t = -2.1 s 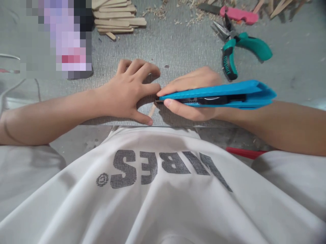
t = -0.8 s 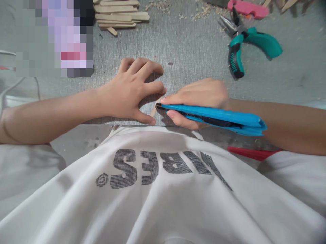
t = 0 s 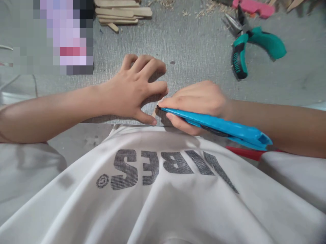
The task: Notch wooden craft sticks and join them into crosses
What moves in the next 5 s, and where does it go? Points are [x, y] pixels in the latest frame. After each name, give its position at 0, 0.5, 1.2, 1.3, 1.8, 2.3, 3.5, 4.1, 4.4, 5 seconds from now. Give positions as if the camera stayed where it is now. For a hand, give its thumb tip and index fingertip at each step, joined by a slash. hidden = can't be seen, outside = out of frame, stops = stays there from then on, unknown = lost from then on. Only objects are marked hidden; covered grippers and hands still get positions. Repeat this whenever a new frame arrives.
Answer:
blue utility knife: [215, 125] [192, 139] [220, 117] [225, 113] [220, 106] [213, 106] [206, 110] [204, 109] stops
wooden craft stick: [157, 107] [157, 107] [156, 100] [156, 98] [157, 96] [153, 98] [155, 103] [154, 103] [154, 103] [154, 106]
left hand: [159, 126]/[159, 95] [157, 129]/[160, 93] [159, 122]/[164, 87] [160, 121]/[164, 82] [167, 117]/[159, 79] [159, 112]/[157, 91] [146, 89]/[149, 99] [147, 91]/[149, 100] [145, 90]/[149, 100] [141, 94]/[141, 103]
right hand: [167, 111]/[159, 114] [166, 123]/[158, 122] [176, 107]/[164, 99] [179, 103]/[164, 97] [171, 104]/[162, 94] [167, 105]/[157, 94] [165, 108]/[153, 98] [164, 108]/[151, 98] [165, 108]/[149, 100] [165, 107]/[147, 101]

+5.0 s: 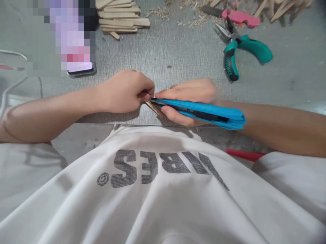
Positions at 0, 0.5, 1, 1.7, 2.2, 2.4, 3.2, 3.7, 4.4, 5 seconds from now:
blue utility knife: [200, 111] [200, 113] [202, 112] [207, 83] [215, 81] [209, 89] [208, 91] [207, 90] [213, 93] [217, 98]
left hand: [141, 96]/[141, 104] [139, 97]/[141, 105] [139, 95]/[144, 104] [141, 95]/[146, 103] [142, 94]/[147, 102] [141, 94]/[146, 102] [142, 93]/[146, 101] [145, 93]/[147, 103] [145, 95]/[148, 103] [145, 92]/[149, 98]
right hand: [163, 108]/[147, 102] [164, 109]/[147, 104] [164, 108]/[147, 104] [158, 105]/[153, 94] [163, 96]/[160, 91] [162, 99]/[155, 92] [160, 105]/[156, 95] [161, 100]/[154, 94] [164, 104]/[157, 96] [169, 101]/[161, 93]

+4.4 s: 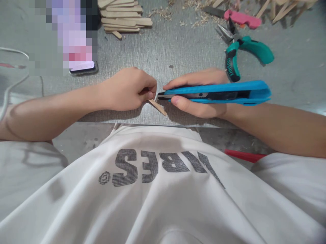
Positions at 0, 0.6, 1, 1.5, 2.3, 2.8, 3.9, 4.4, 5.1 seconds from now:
blue utility knife: [214, 94] [218, 99] [222, 97] [230, 87] [204, 105] [201, 106] [197, 111] [196, 113] [196, 119]
wooden craft stick: [157, 106] [158, 102] [156, 106] [157, 82] [155, 102] [156, 105] [156, 103] [156, 103] [155, 99]
left hand: [146, 94]/[149, 102] [146, 92]/[150, 97] [145, 94]/[146, 99] [137, 82]/[140, 87] [149, 96]/[148, 100] [149, 95]/[146, 102] [149, 93]/[147, 96] [148, 88]/[153, 76] [148, 83]/[136, 92]
right hand: [165, 104]/[159, 95] [170, 101]/[162, 93] [174, 96]/[166, 88] [180, 86]/[171, 73] [165, 104]/[155, 100] [163, 107]/[152, 102] [162, 105]/[149, 103] [162, 107]/[149, 102] [167, 109]/[160, 99]

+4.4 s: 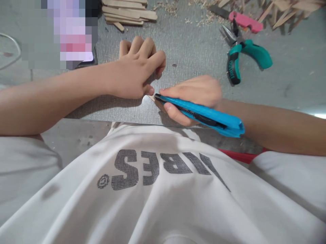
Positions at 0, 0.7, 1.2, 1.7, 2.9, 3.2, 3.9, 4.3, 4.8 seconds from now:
blue utility knife: [200, 113] [202, 119] [199, 119] [204, 120] [210, 119] [212, 119] [243, 117] [208, 117] [204, 117]
left hand: [149, 86]/[155, 75] [151, 80]/[137, 89] [150, 91]/[137, 94] [150, 90]/[134, 95] [154, 94]/[136, 93] [153, 93]/[136, 94] [151, 90]/[136, 97] [152, 89]/[140, 100] [151, 89]/[140, 100]
right hand: [164, 106]/[151, 100] [170, 108]/[164, 97] [167, 109]/[153, 100] [170, 108]/[162, 100] [176, 109]/[162, 103] [176, 108]/[163, 102] [191, 104]/[182, 93] [173, 109]/[162, 97] [171, 110]/[158, 97]

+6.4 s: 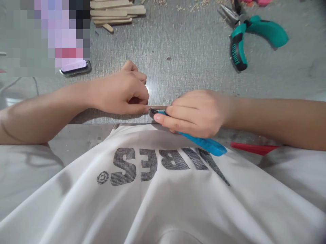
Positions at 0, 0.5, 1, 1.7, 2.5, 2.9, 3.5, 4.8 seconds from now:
blue utility knife: [188, 135] [190, 139] [196, 141] [197, 139] [199, 140] [201, 140] [201, 142] [200, 124]
wooden craft stick: [158, 107] [157, 110] [157, 113] [157, 113] [158, 113] [159, 113] [159, 113] [155, 101]
left hand: [146, 110]/[127, 110] [145, 113]/[127, 112] [144, 116]/[130, 115] [147, 120]/[128, 111] [146, 119]/[127, 110] [146, 117]/[127, 111] [146, 121]/[127, 110] [146, 108]/[131, 109]
right hand: [166, 125]/[154, 121] [161, 128]/[153, 126] [167, 130]/[153, 128] [168, 128]/[156, 128] [170, 128]/[158, 127] [173, 129]/[159, 126] [172, 126]/[159, 127] [173, 117]/[165, 103]

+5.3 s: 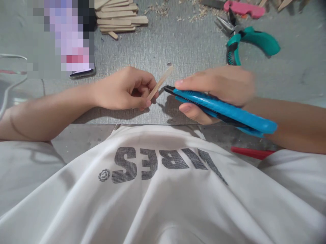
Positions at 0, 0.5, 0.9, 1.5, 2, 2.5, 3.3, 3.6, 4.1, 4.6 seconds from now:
blue utility knife: [221, 110] [219, 106] [212, 115] [205, 120] [210, 128] [193, 139] [203, 120] [203, 119] [205, 117] [207, 127]
wooden craft stick: [160, 83] [159, 89] [158, 88] [151, 111] [147, 119] [150, 115] [151, 120] [151, 121] [151, 121] [153, 124]
left hand: [149, 105]/[154, 101] [150, 112]/[174, 76] [153, 107]/[166, 78] [150, 92]/[157, 98] [149, 106]/[152, 110] [149, 100]/[148, 106] [152, 104]/[152, 110] [152, 103]/[152, 109] [153, 106]/[150, 111] [151, 109]/[147, 119]
right hand: [173, 110]/[163, 91] [175, 107]/[162, 93] [173, 111]/[160, 103] [168, 115]/[159, 107] [171, 123]/[160, 119] [166, 129]/[154, 130] [169, 122]/[153, 120] [168, 121]/[152, 118] [166, 121]/[152, 120] [167, 128]/[153, 127]

